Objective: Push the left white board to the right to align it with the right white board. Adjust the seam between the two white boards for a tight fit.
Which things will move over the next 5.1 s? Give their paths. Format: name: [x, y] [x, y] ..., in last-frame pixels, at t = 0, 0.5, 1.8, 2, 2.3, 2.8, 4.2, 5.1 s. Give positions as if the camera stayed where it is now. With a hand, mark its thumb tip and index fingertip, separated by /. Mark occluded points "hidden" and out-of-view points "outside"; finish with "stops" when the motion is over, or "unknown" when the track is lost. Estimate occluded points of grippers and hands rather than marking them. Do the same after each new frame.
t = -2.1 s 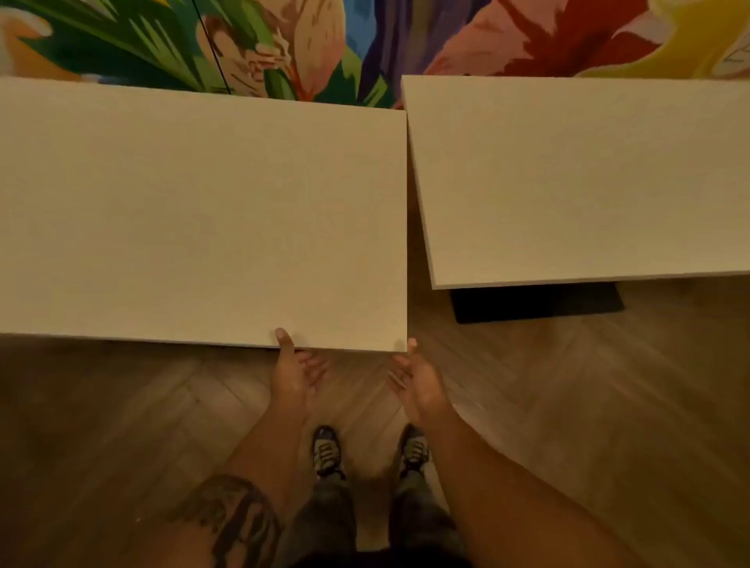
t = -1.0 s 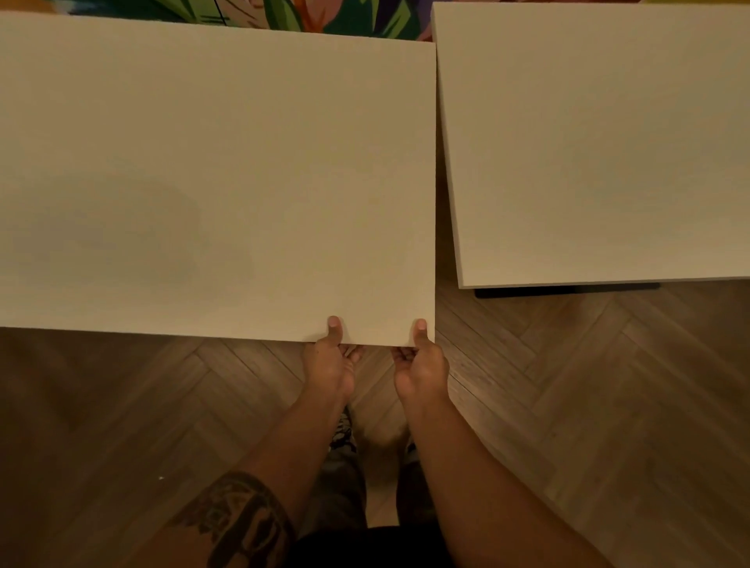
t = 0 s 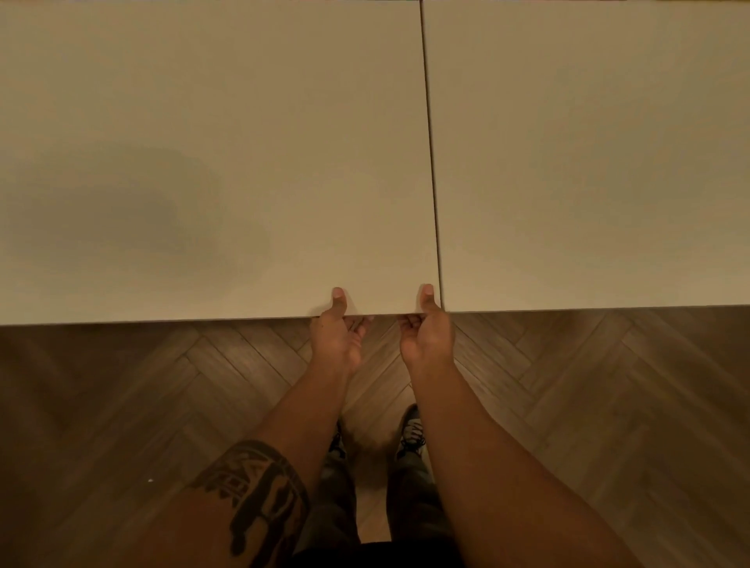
white tabletop board: [205, 158] [186, 168] [180, 179] [188, 180] [197, 176] [199, 168] [223, 171] [223, 171]
white tabletop board: [600, 150] [600, 150] [644, 169] [658, 168] [663, 167] [646, 162] [648, 170] [634, 166]
left hand: [342, 291]/[350, 292] [345, 292]/[353, 295] [376, 295]/[386, 301] [402, 303]/[403, 310] [401, 305]/[407, 311] [399, 297]/[411, 314] [468, 305]/[458, 311] [466, 309]/[460, 312]
right hand: [418, 286]/[411, 291] [418, 291]/[410, 296] [450, 294]/[433, 298] [473, 297]/[457, 303] [443, 298]/[430, 302] [419, 302]/[415, 308] [485, 293]/[471, 297] [477, 295]/[471, 300]

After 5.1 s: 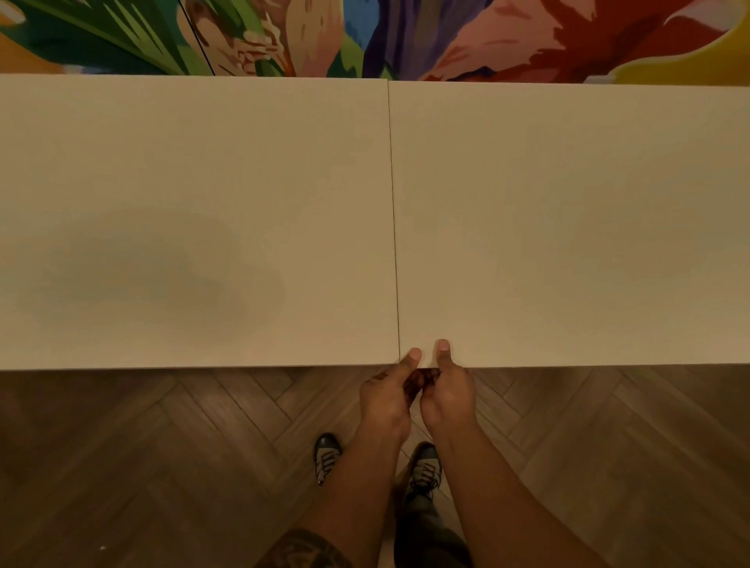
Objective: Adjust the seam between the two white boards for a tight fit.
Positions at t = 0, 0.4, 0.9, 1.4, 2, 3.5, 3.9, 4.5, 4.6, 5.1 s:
white tabletop board: [191, 220] [191, 220] [185, 221] [184, 221] [187, 220] [165, 230] [175, 227] stops
left hand: [425, 359]/[423, 362] [413, 349]/[413, 355] [383, 334]/[386, 347] [388, 336]/[389, 352] [387, 337]/[386, 349] [202, 330]/[234, 333] [182, 318]/[202, 340] [197, 313]/[207, 320] [209, 314]/[220, 323] [217, 308]/[228, 321]
right hand: [439, 345]/[436, 350] [442, 344]/[436, 346] [420, 344]/[409, 352] [419, 342]/[407, 359] [421, 336]/[401, 350] [345, 348]/[344, 348] [334, 345]/[337, 345] [336, 339]/[342, 338] [340, 337]/[344, 338] [344, 332]/[339, 339]

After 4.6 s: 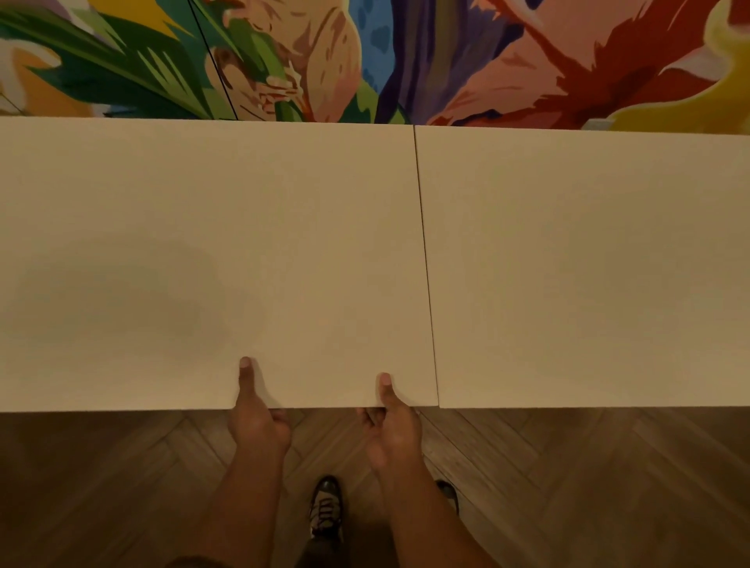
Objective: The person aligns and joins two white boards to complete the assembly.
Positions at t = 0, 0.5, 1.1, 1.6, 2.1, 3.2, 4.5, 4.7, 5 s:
white tabletop board: [209, 262] [208, 262] [209, 264] [236, 267] stops
white tabletop board: [595, 267] [595, 267] [595, 267] [627, 269] [637, 274] [619, 271] stops
left hand: [246, 356]/[252, 364] [252, 349]/[259, 362] [256, 358]/[260, 367] [431, 382]/[426, 379] [433, 382]/[430, 391] [418, 378]/[426, 393] [418, 375]/[422, 388] stops
right hand: [376, 379]/[376, 379] [378, 374]/[372, 380] [391, 385]/[382, 383] [477, 377]/[466, 375] [446, 384]/[439, 388] [456, 390]/[447, 392] [447, 391]/[442, 392] [450, 392]/[440, 392] [434, 404]/[426, 404]

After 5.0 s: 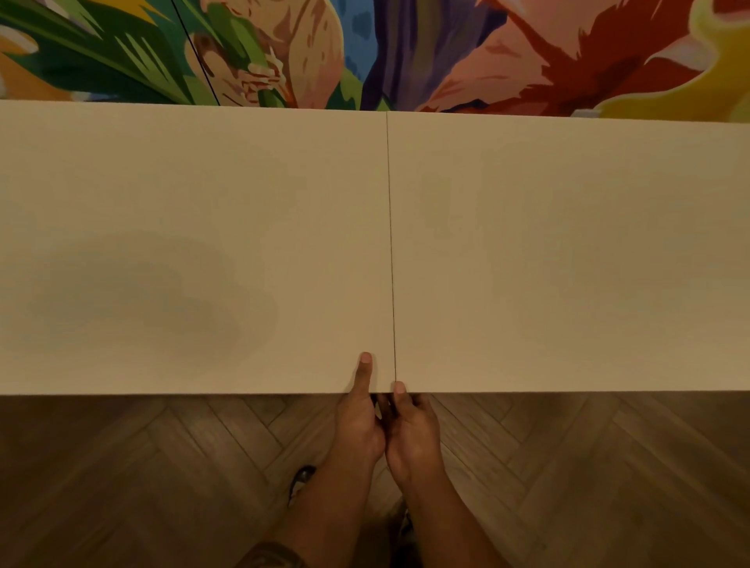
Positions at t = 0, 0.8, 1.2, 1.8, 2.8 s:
white tabletop board: [190, 248] [189, 248] [192, 248] [186, 249] [166, 256]
white tabletop board: [578, 253] [579, 253] [578, 252] [587, 254] [613, 259]
left hand: [376, 356]/[389, 370] [376, 357]/[384, 368] [378, 361]/[389, 372] [377, 362]/[388, 374] [353, 370]/[378, 407]
right hand: [392, 387]/[387, 387] [417, 376]/[397, 380] [412, 376]/[396, 376] [409, 376]/[393, 387] [425, 378]/[396, 398]

